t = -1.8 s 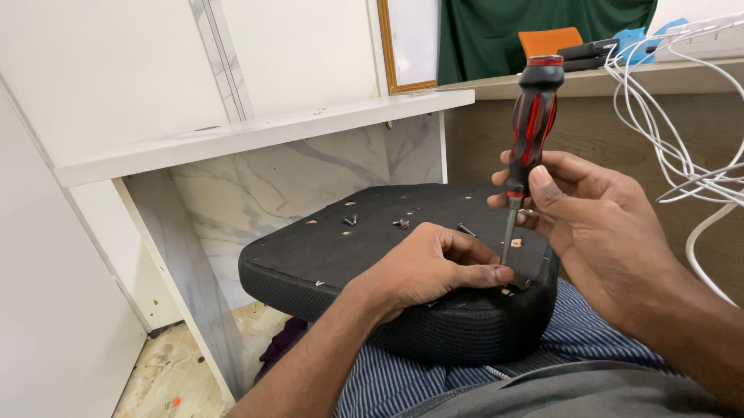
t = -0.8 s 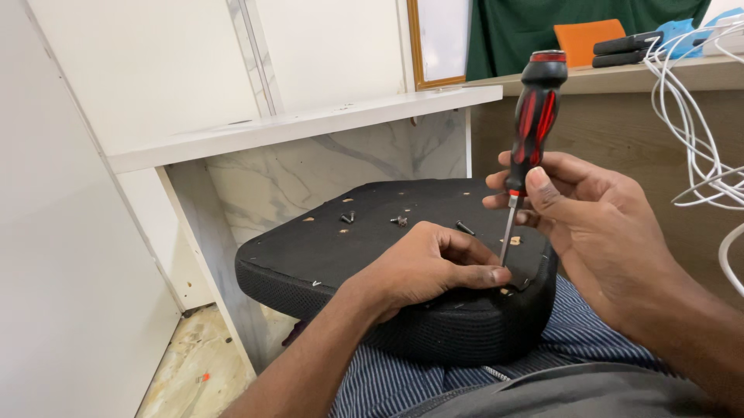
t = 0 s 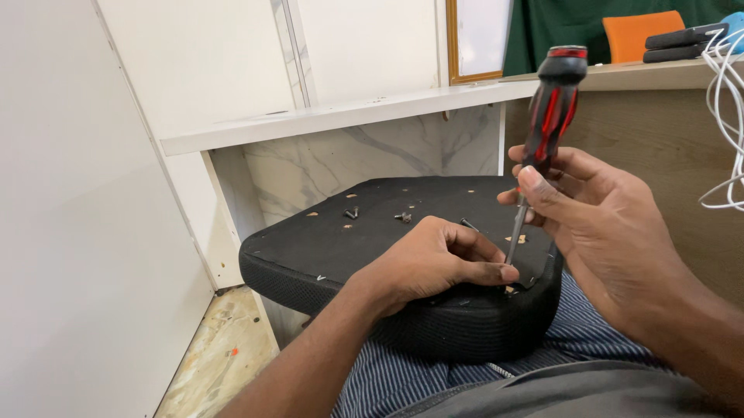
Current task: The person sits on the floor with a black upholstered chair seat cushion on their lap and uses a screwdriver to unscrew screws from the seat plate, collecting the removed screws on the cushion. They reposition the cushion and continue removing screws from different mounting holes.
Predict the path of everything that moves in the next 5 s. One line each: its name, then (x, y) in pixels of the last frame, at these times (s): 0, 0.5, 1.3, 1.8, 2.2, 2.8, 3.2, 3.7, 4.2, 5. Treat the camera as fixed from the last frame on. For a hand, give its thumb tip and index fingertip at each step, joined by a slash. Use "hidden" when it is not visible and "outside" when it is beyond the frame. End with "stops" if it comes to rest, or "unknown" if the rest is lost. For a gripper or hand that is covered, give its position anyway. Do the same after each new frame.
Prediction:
red and black screwdriver: (538, 154) (538, 156) (533, 160) (526, 160) (524, 158) (537, 158) (534, 159) (528, 156) (532, 154) (517, 158)
left hand: (507, 280)/(502, 268) (513, 285)/(506, 274) (508, 299)/(513, 275) (509, 300)/(509, 275) (507, 299)/(507, 277) (509, 301)/(510, 277) (510, 300)/(512, 277) (527, 297)/(523, 278) (518, 297)/(517, 269) (508, 296)/(508, 275)

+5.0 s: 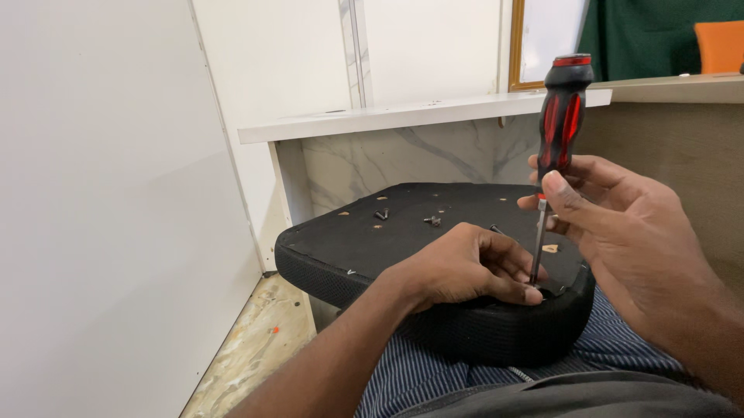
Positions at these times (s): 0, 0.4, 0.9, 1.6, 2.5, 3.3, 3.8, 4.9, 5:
red and black screwdriver: (552, 165) (556, 167) (567, 168) (564, 167) (569, 168) (567, 167) (569, 168) (579, 168) (578, 168)
left hand: (531, 302)/(535, 281) (525, 303)/(532, 282) (523, 301)/(538, 282) (525, 305)/(535, 285) (527, 303)/(539, 282) (515, 298)/(541, 266) (518, 304)/(539, 269) (518, 302)/(542, 282) (522, 300)/(543, 282)
right hand: (556, 179)/(539, 172) (563, 176)/(540, 170) (573, 178)/(555, 170) (566, 184)/(551, 172) (578, 176)/(555, 161) (568, 192)/(562, 174) (566, 187)/(557, 167) (571, 185)/(569, 166) (572, 179)/(566, 162)

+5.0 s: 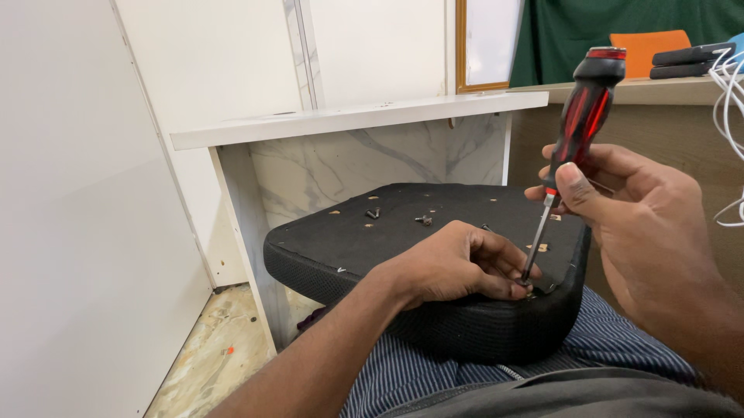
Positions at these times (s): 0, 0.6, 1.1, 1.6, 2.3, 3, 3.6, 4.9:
red and black screwdriver: (565, 161) (560, 159) (554, 158) (548, 161) (553, 160) (548, 161) (550, 162) (568, 158)
left hand: (514, 295)/(531, 275) (523, 301)/(526, 278) (538, 299)/(498, 298) (528, 296)/(500, 299) (535, 298)/(508, 295) (540, 304)/(506, 299) (537, 299)/(512, 297) (546, 291)/(523, 289)
right hand: (562, 172)/(551, 156) (561, 172)/(548, 151) (548, 175)/(532, 163) (550, 176)/(531, 163) (556, 175)/(539, 164) (556, 172)/(533, 155) (561, 172)/(545, 154) (567, 176)/(554, 158)

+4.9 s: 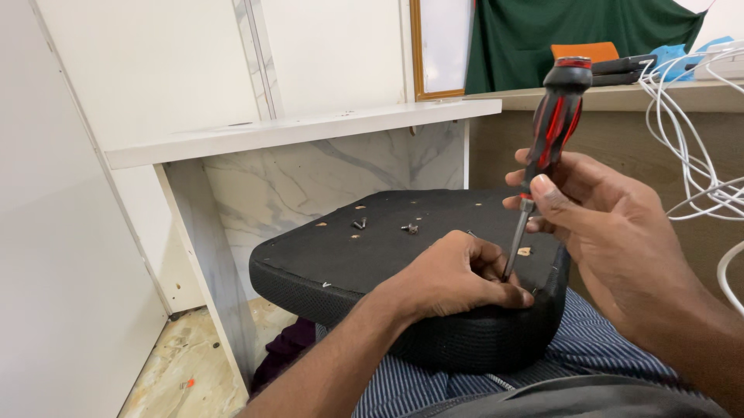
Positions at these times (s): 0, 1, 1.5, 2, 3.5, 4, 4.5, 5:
red and black screwdriver: (538, 166) (532, 168) (532, 170) (533, 167) (534, 192) (537, 189) (551, 177) (555, 236)
black chair seat cushion: (409, 260) (416, 253) (419, 252) (417, 251) (383, 289) (383, 289) (383, 289) (388, 282)
left hand: (525, 301)/(501, 299) (522, 298)/(501, 299) (529, 302)/(503, 296) (530, 298)/(497, 295) (466, 292)/(458, 281) (421, 281)/(425, 277) (434, 260)/(419, 268) (429, 285)/(421, 273)
right hand: (539, 184)/(523, 165) (530, 192)/(521, 167) (531, 196)/(528, 165) (528, 192)/(519, 162) (539, 189)/(531, 183) (539, 188)/(536, 179) (511, 159)/(523, 164) (508, 224)/(531, 234)

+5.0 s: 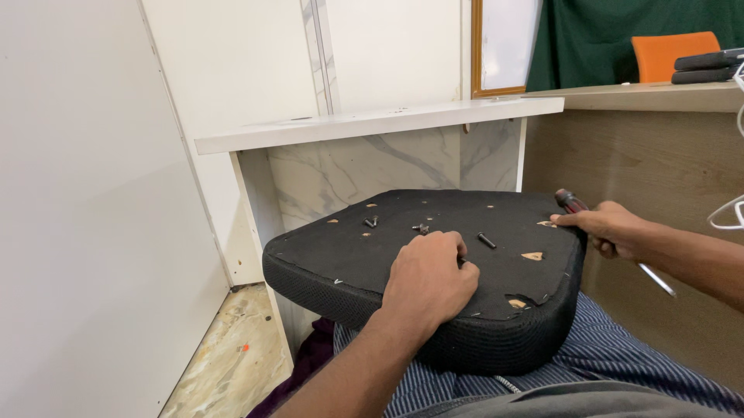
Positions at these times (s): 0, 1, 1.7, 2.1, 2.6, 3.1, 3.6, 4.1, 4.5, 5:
red and black screwdriver: (607, 238) (664, 293) (664, 278) (709, 309) (662, 200) (586, 183) (575, 184) stops
black chair seat cushion: (425, 262) (442, 276) (441, 276) (457, 286) (454, 279) stops
left hand: (465, 269)/(459, 259) (402, 287)/(408, 278) (333, 269)/(302, 257) (312, 274)/(269, 263) (329, 240)/(321, 225) (553, 256)/(557, 246) (540, 266)/(559, 271) (557, 266)/(553, 264) (558, 267)/(555, 261) (556, 262)/(552, 258)
right hand: (556, 221)/(581, 233) (613, 250)/(642, 276) (617, 231)/(636, 255) (658, 256)/(672, 296) (618, 181)/(632, 196) (548, 155)/(586, 161) (529, 155)/(560, 164) (541, 124)/(573, 142) (540, 132)/(575, 138) (557, 131)/(600, 143)

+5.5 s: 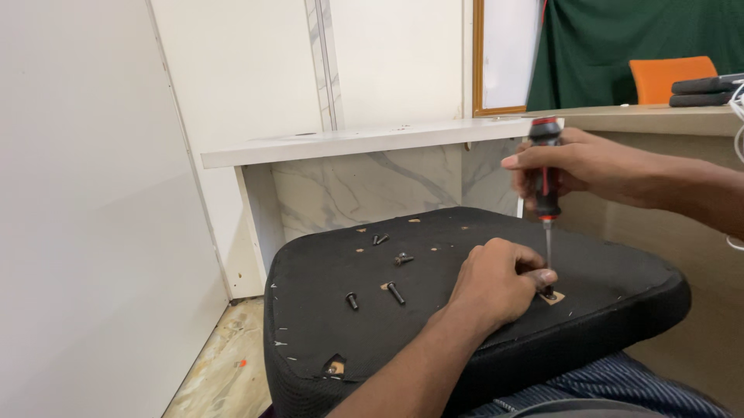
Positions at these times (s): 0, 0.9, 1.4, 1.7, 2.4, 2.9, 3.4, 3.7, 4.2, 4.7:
red and black screwdriver: (548, 201) (558, 194) (565, 192) (564, 195) (567, 196) (568, 200) stops
left hand: (551, 277)/(546, 272) (551, 256)/(540, 277) (550, 241)/(538, 281) (537, 276)/(530, 283) (544, 289)/(521, 291) (547, 296)/(533, 287) stops
right hand: (504, 161)/(524, 190) (544, 136)/(559, 146) (558, 146)/(566, 149) (558, 146)/(591, 152) (559, 155)/(582, 156) (557, 157)/(592, 160) (562, 158)/(575, 160) (564, 158)/(586, 157) (570, 149)/(606, 157) (557, 153)/(587, 157)

